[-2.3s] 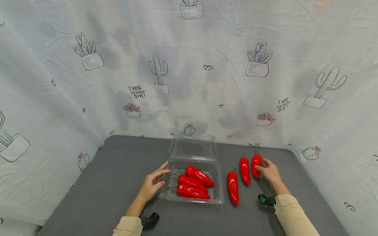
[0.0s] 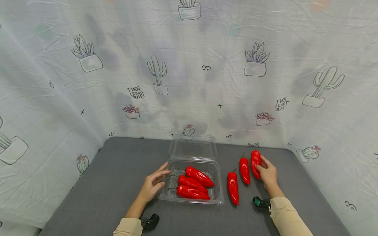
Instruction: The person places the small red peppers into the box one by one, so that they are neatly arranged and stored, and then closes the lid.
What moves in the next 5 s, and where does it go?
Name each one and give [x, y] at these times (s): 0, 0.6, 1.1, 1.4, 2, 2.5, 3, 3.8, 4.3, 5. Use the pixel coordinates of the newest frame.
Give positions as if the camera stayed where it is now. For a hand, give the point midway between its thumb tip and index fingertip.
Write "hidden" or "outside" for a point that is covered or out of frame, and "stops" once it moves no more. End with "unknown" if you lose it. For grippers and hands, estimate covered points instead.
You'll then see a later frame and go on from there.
small red pepper: [256, 164] [248, 159] [242, 159] [236, 161] [225, 165] [216, 170] [207, 174] [195, 184] [191, 188] [191, 191]
right hand: [259, 161] [251, 156] [244, 156] [238, 157] [226, 163] [216, 167] [207, 172] [194, 183] [189, 188] [188, 189]

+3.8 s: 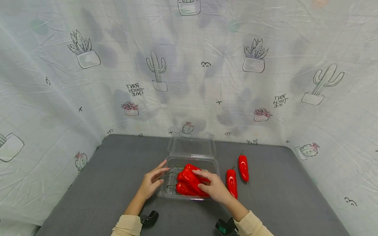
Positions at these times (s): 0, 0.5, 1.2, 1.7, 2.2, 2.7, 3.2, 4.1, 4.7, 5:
small red pepper: [194, 182] [190, 185] [190, 188] stops
right hand: [193, 180] [188, 185] [187, 186] [193, 183] [208, 175] [230, 163] [243, 163] stops

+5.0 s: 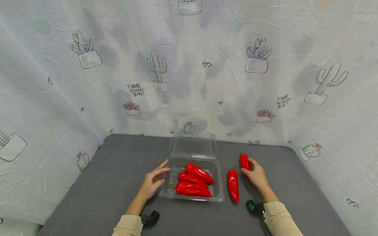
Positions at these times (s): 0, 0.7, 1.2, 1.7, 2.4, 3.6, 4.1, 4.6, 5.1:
small red pepper: [245, 166] [238, 161] [229, 160] [219, 163] [202, 171] [192, 178] stops
right hand: [245, 165] [237, 158] [228, 159] [218, 162] [201, 168] [189, 179] [189, 178] [189, 175] [195, 171]

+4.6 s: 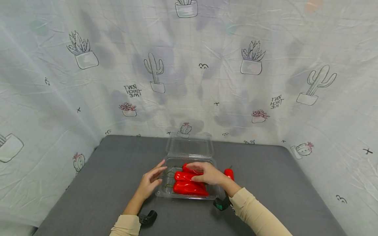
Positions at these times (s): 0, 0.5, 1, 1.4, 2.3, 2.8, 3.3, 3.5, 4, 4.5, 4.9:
small red pepper: [229, 176] [229, 176] [229, 176] [229, 176] [229, 183] [229, 183] [230, 182] [230, 181] [230, 178] [229, 172] [223, 167]
right hand: [187, 174] [192, 170] [208, 165] [226, 167] [230, 179] [228, 180] [229, 181] [229, 181] [229, 177] [227, 171] [221, 166]

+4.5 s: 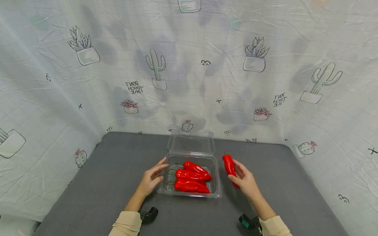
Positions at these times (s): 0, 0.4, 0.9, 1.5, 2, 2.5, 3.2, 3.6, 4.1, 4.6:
small red pepper: [231, 170] [225, 165] [211, 160] [197, 162] [193, 166] stops
right hand: [229, 169] [222, 164] [208, 160] [194, 162] [189, 166] [188, 168] [192, 162] [199, 156] [210, 146] [215, 146]

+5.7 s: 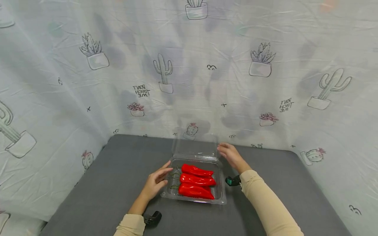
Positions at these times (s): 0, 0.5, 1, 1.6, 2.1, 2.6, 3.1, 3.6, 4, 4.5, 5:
clear plastic box's hinged lid: [196, 143] [197, 139] [197, 137] [197, 137] [197, 143] [196, 154] [196, 167] [194, 175] stops
right hand: [218, 146] [220, 144] [221, 145] [222, 151] [224, 159] [226, 167] [226, 172] [224, 179] [222, 183] [221, 185] [219, 186]

